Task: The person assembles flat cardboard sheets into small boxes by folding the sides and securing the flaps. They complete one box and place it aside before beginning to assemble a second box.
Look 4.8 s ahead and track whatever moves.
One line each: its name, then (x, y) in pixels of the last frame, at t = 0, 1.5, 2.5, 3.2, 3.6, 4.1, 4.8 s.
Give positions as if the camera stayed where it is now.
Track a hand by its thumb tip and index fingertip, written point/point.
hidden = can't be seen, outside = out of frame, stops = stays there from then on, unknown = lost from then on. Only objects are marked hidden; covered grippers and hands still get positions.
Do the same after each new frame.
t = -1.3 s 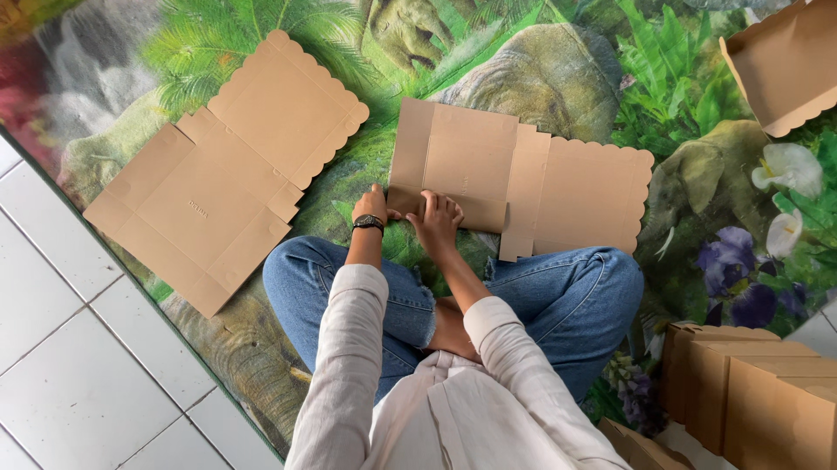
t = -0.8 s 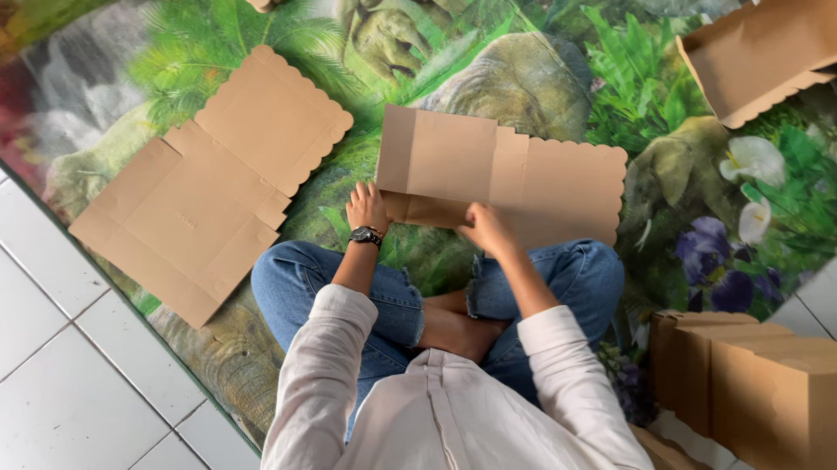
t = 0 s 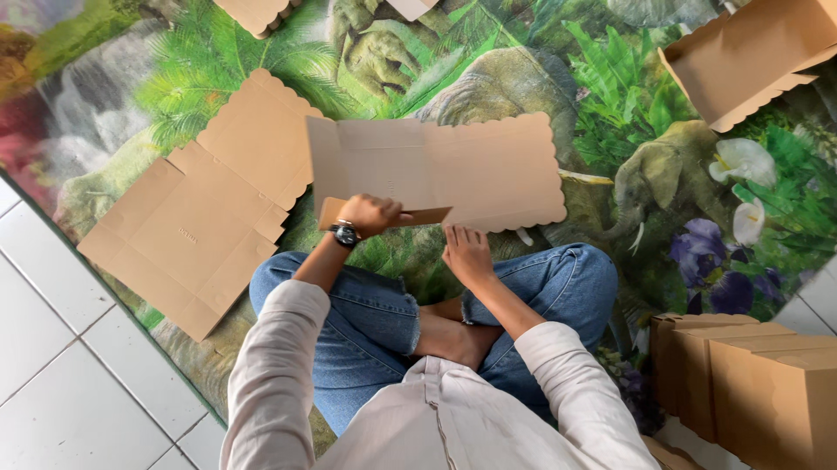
brown cardboard box blank with scalloped lid: (432, 172) (415, 181) (415, 180) (416, 178) (406, 178) stops
left hand: (406, 214)/(391, 213) (402, 233)/(394, 229) (438, 253)/(439, 224) (440, 233)/(438, 230) (425, 235)/(425, 235) (437, 235)/(432, 231) (440, 230)/(420, 216)
right hand: (449, 244)/(447, 224) (417, 230)/(436, 204) (460, 249)/(463, 241) (471, 236)/(471, 231) (487, 235)/(485, 233) (474, 233)/(483, 233) (493, 233)/(514, 214)

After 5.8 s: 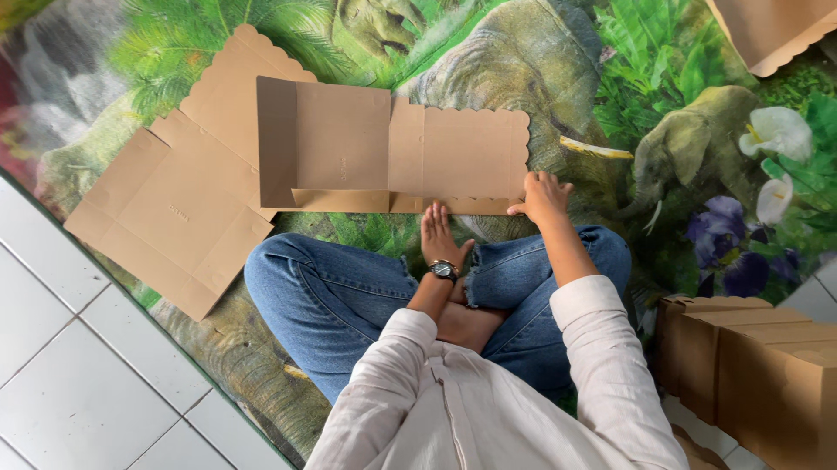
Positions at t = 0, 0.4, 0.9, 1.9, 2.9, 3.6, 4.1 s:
brown cardboard box blank with scalloped lid: (402, 153) (400, 153) (401, 152) (418, 141) (436, 129) stops
left hand: (476, 242)/(442, 208) (475, 246)/(452, 208) (470, 247)/(439, 213) (440, 235)/(409, 201) (410, 264)/(405, 233) (411, 233)/(412, 237) (421, 244)/(406, 232)
right hand: (510, 210)/(529, 189) (485, 215)/(503, 186) (477, 214)/(501, 187) (474, 250)/(473, 210) (452, 243)/(453, 248) (453, 243)/(453, 237) (471, 229)/(477, 232)

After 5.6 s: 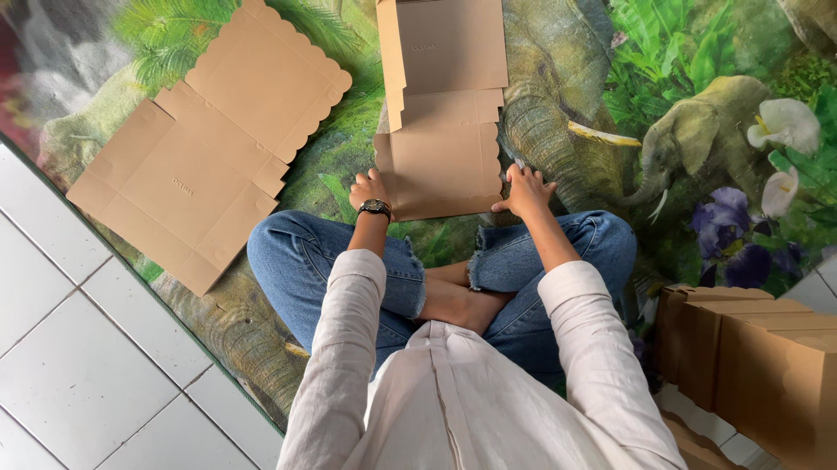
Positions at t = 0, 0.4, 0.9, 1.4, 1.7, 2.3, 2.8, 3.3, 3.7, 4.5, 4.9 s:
brown cardboard box blank with scalloped lid: (445, 108) (444, 104) (444, 113) (477, 130) (509, 157) (503, 143) (504, 147) (499, 143) (500, 143) (498, 136) (498, 134)
left hand: (382, 200)/(375, 183) (422, 202)/(425, 187) (471, 231)/(475, 224) (424, 267)/(435, 257) (404, 188)/(406, 192) (381, 190)/(386, 161) (403, 179)/(401, 183) (411, 185)/(408, 182) (428, 181)/(406, 172) (392, 182)/(371, 161) (382, 184)/(355, 159)
right hand: (496, 208)/(510, 183) (486, 194)/(487, 194) (512, 182)/(489, 152) (485, 178)/(485, 191) (484, 193)/(484, 200) (476, 178)/(479, 189) (469, 192)/(467, 185) (450, 177)/(451, 178) (439, 179)/(456, 173) (473, 176)/(490, 161) (473, 178)/(497, 158)

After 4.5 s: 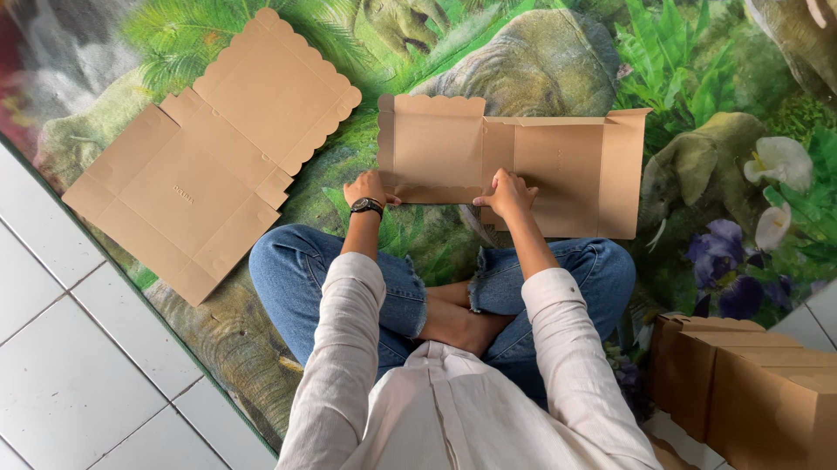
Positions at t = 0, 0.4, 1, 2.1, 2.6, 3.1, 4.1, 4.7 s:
brown cardboard box blank with scalloped lid: (504, 163) (504, 162) (506, 163) (507, 164) (506, 165) (507, 164) (496, 151) (588, 107)
left hand: (396, 202)/(375, 180) (386, 204)/(360, 179) (469, 220)/(485, 202) (488, 214)/(481, 209) (492, 205)/(476, 200) (491, 205)/(501, 184) (482, 195)/(492, 183) (464, 225)/(488, 216)
right hand: (477, 202)/(494, 187) (477, 204)/(502, 185) (492, 229)/(492, 202) (504, 207)/(504, 206) (508, 208)/(525, 183) (522, 239)/(526, 200) (536, 208)/(527, 203) (536, 203)/(528, 203)

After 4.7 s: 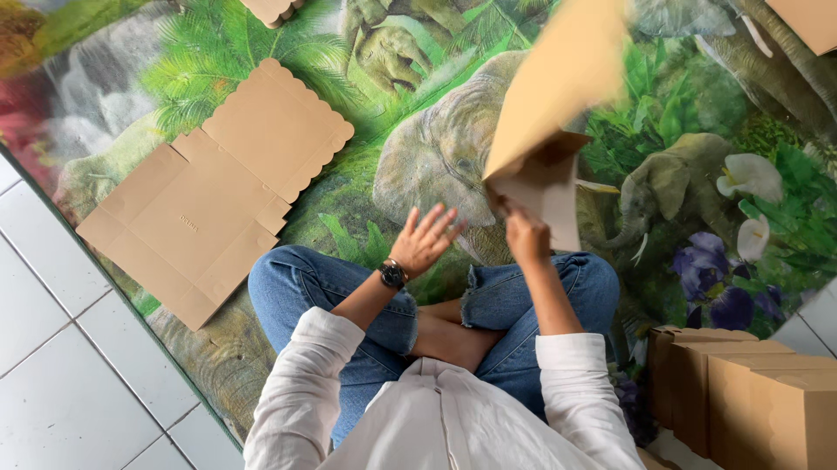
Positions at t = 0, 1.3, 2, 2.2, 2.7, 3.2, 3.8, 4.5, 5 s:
brown cardboard box blank with scalloped lid: (549, 124) (391, 190) stops
left hand: (445, 234)/(465, 223) (412, 263)/(392, 201) (427, 245)/(391, 191) (433, 234)/(391, 190) (435, 240)/(389, 189) (429, 239)/(384, 192) (423, 232)/(379, 188) (458, 234)/(437, 200) (493, 236)/(476, 204)
right hand: (511, 213)/(503, 212) (432, 244)/(435, 241) (457, 231)/(470, 215) (453, 228)/(473, 197) (455, 236)/(476, 190) (448, 235)/(474, 185) (479, 238)/(509, 183) (494, 268)/(494, 230) (499, 227)/(519, 207)

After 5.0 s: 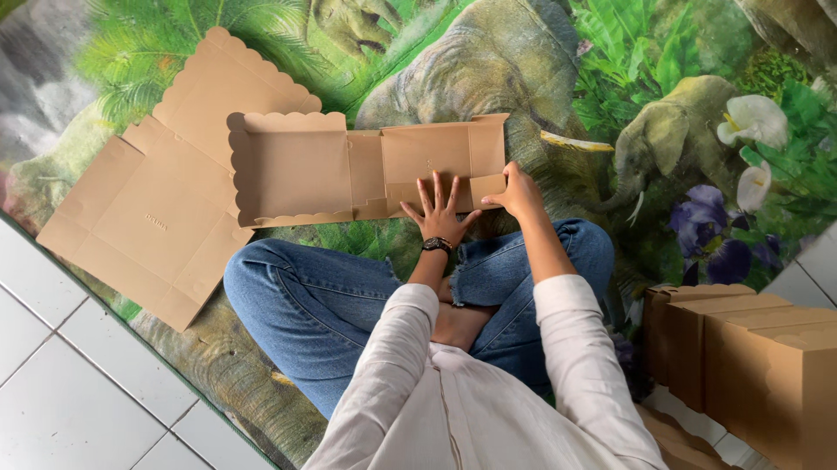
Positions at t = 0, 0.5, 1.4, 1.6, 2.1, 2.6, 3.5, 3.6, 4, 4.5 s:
brown cardboard box blank with scalloped lid: (368, 170) (369, 170) (369, 171) (368, 171) (361, 175) (417, 142) (421, 122) stops
left hand: (479, 211)/(459, 177) (482, 207)/(454, 171) (482, 210)/(448, 164) (485, 204)/(462, 170) (439, 201)/(390, 223) (427, 215)/(387, 185) (405, 250)/(416, 221) (402, 234)/(409, 219) (386, 207)/(369, 197) (405, 226)/(389, 216)
right hand: (484, 201)/(505, 177) (486, 207)/(505, 177) (492, 206)/(508, 174) (488, 209)/(507, 168) (462, 227)/(475, 227) (441, 242)/(439, 228) (490, 248)/(483, 198) (492, 231)/(484, 201) (487, 194)/(507, 167) (466, 207)/(483, 181)

